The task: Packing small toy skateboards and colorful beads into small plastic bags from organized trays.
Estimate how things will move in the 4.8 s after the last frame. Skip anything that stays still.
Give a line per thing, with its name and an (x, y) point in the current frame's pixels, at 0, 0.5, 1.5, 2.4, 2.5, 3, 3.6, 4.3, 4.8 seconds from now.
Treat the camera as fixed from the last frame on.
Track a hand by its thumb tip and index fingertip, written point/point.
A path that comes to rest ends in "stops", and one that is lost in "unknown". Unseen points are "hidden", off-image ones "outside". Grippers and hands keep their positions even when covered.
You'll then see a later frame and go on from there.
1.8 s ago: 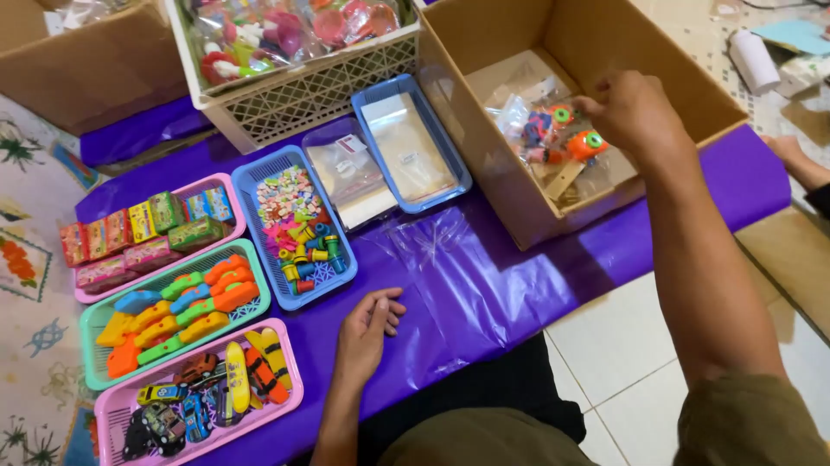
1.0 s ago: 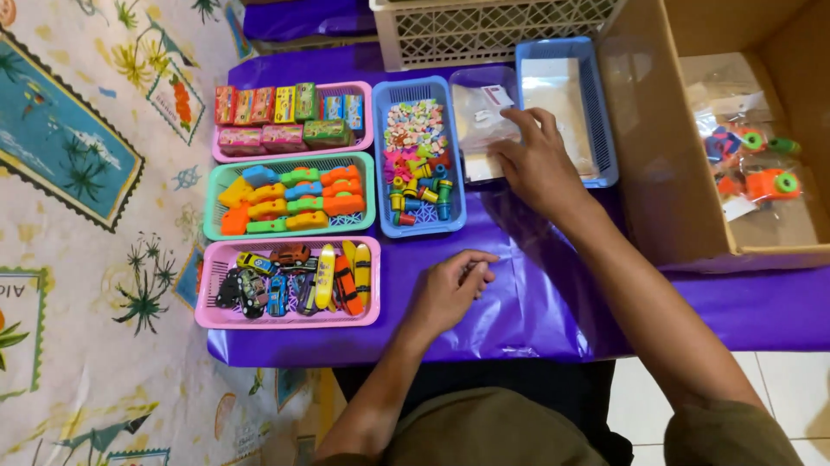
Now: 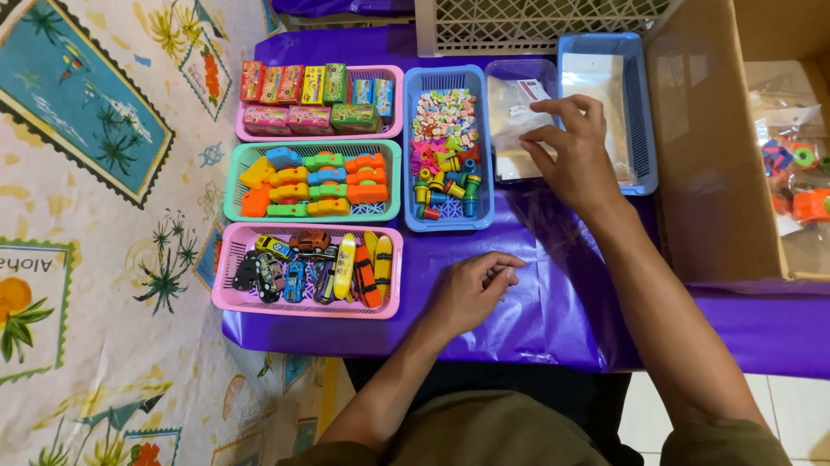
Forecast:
small clear plastic bag: hidden (523, 137) (573, 178) (534, 271) (521, 277) (518, 283) (497, 282) (489, 289) (487, 283)
left hand: (507, 273)/(520, 264) (518, 271)/(532, 264) (525, 184)/(519, 152) (508, 274)/(511, 250) (505, 276)/(504, 245) (498, 280)/(493, 247) (480, 284)/(481, 254) (493, 317)/(482, 266) (491, 308)/(478, 260)
right hand: (525, 141)/(527, 140) (525, 153)/(528, 149) (616, 141)/(616, 146) (553, 251)/(550, 242) (551, 259)/(547, 245) (531, 289)/(532, 257) (500, 299)/(515, 259) (494, 303)/(513, 295) (500, 298)/(523, 295)

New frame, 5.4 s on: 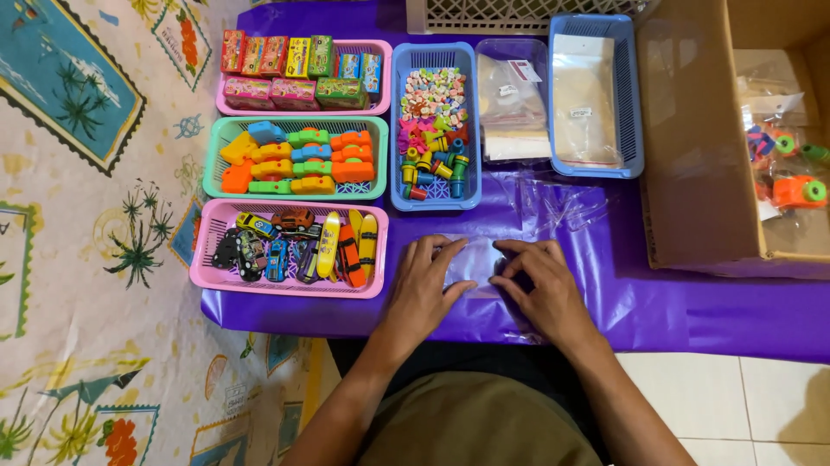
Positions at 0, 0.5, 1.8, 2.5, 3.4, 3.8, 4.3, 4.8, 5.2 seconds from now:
handful of small colorful beads: hidden hidden hidden (411, 129) (385, 166) (386, 166) (383, 174) stops
left hand: (474, 283)/(464, 241) (475, 265)/(472, 233) (335, 147)/(359, 102) (349, 148)/(377, 109) (352, 145)/(375, 105) (353, 145)/(376, 109) (368, 140)/(374, 109) (370, 146)/(376, 113) (366, 146)/(379, 114)
right hand: (493, 277)/(508, 277) (504, 247)/(507, 240) (461, 106)/(468, 93) (413, 136)/(418, 125) (443, 99)/(446, 95) (402, 109)/(398, 100) (455, 105)/(453, 100) (446, 118)/(447, 109) (440, 109)/(440, 104)

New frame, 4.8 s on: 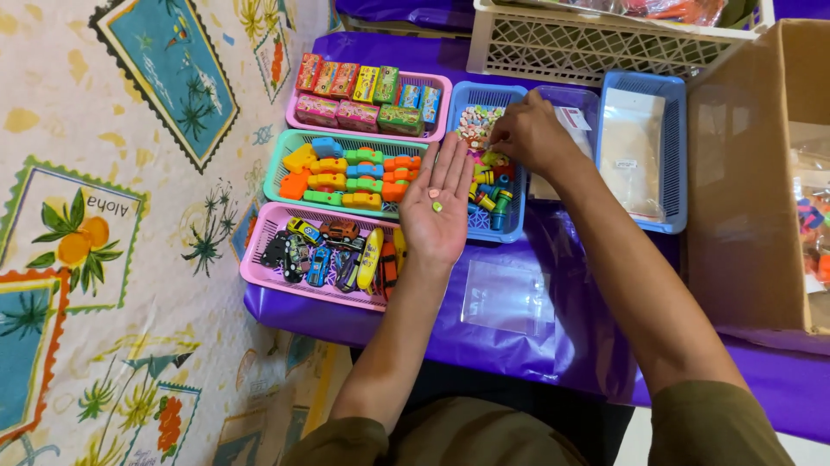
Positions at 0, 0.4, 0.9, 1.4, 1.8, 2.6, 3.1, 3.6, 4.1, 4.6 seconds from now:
handful of small colorful beads: (436, 199) (438, 200) (437, 200) (433, 204) (440, 205) (430, 207) (425, 212) (429, 211) (436, 207) (440, 208)
left hand: (427, 170)/(435, 140) (424, 170)/(437, 142) (438, 171)/(435, 140) (419, 174)/(427, 137) (415, 174)/(438, 141) (425, 176)/(416, 143) (397, 179)/(418, 145) (386, 179)/(428, 141) (400, 174)/(438, 141) (441, 175)/(435, 145)
right hand: (494, 151)/(497, 143) (491, 143)/(491, 138) (494, 106)/(494, 108) (493, 131)/(493, 129) (491, 138)/(494, 132) (499, 116)/(493, 111) (475, 119)/(469, 118) (479, 114)/(476, 106) (477, 116)/(479, 115) (518, 106)/(512, 105)

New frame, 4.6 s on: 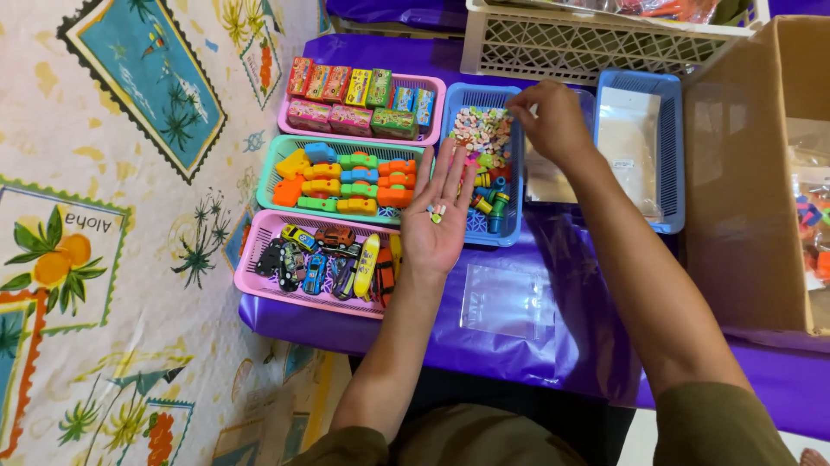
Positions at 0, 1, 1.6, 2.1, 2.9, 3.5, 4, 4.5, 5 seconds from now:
left hand: (436, 179)/(430, 147) (401, 175)/(443, 143) (423, 173)/(445, 145) (422, 180)/(445, 147) (419, 180)/(445, 148) stops
right hand: (513, 106)/(507, 105) (511, 126)/(513, 122) (483, 114)/(482, 118) (495, 135)/(494, 138) (502, 152)/(513, 142) (458, 177)/(460, 172) (494, 166)/(492, 162) (493, 177)/(491, 170) (476, 178)/(474, 162)

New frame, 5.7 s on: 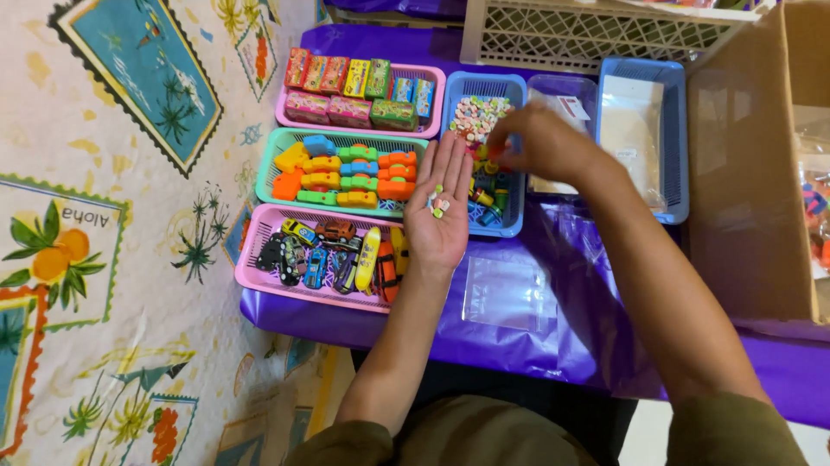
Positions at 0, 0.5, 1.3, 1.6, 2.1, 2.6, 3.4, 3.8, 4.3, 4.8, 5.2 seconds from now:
handful of small colorful beads: (437, 203) (436, 203) (435, 200) (437, 199) (434, 201) (456, 211) (494, 245) stops
left hand: (436, 176)/(434, 142) (433, 177)/(431, 140) (409, 170)/(431, 137) (430, 168)/(433, 136) (413, 170)/(434, 136) (420, 178)/(460, 139) (452, 198)/(526, 180) (454, 193)/(539, 189) (457, 193)/(542, 194) (456, 190)/(543, 189) (454, 194)/(531, 186)
right hand: (497, 161)/(492, 155) (509, 137)/(503, 141) (466, 154)/(463, 145) (492, 117)/(488, 108) (508, 119)/(505, 112) (545, 186)/(510, 166) (507, 233)/(495, 224) (505, 239)/(503, 233) (506, 237)/(503, 232) (516, 246)/(510, 242) (508, 255)/(509, 240)

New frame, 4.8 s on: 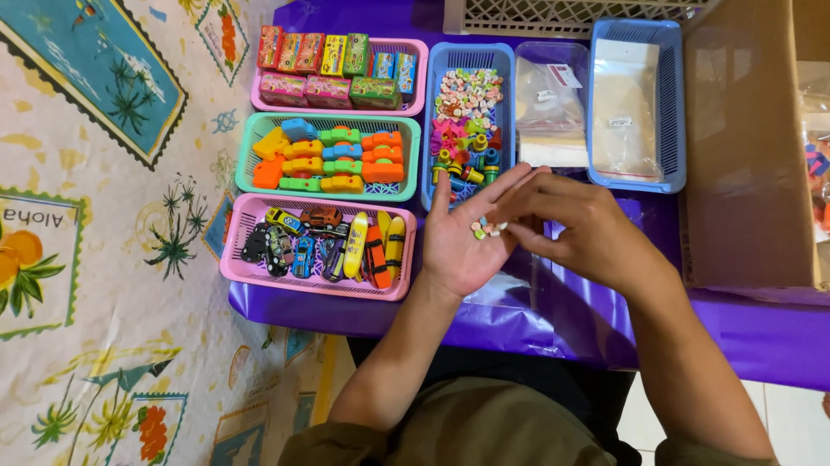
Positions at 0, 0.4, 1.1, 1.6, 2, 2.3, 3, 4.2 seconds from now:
small clear plastic bag: (503, 285) (503, 285) (503, 285) (503, 285) (503, 285) (503, 285) hidden (530, 266)
handful of small colorful beads: (488, 228) (487, 227) (484, 227) (486, 222) (484, 227) (483, 227) (539, 239) hidden
left hand: (437, 169)/(530, 163) (436, 172)/(517, 160) (438, 177)/(516, 163) (437, 174)/(516, 158) (441, 175)/(510, 154) (457, 179)/(510, 157) (519, 210)/(534, 173) (521, 276)/(522, 268)
right hand: (500, 225)/(492, 221) (493, 235)/(493, 219) (496, 231)/(497, 224) (492, 219)/(496, 211) (482, 242)/(477, 212) (474, 239)/(475, 208) (549, 203)/(536, 212) (544, 291)/(539, 292)

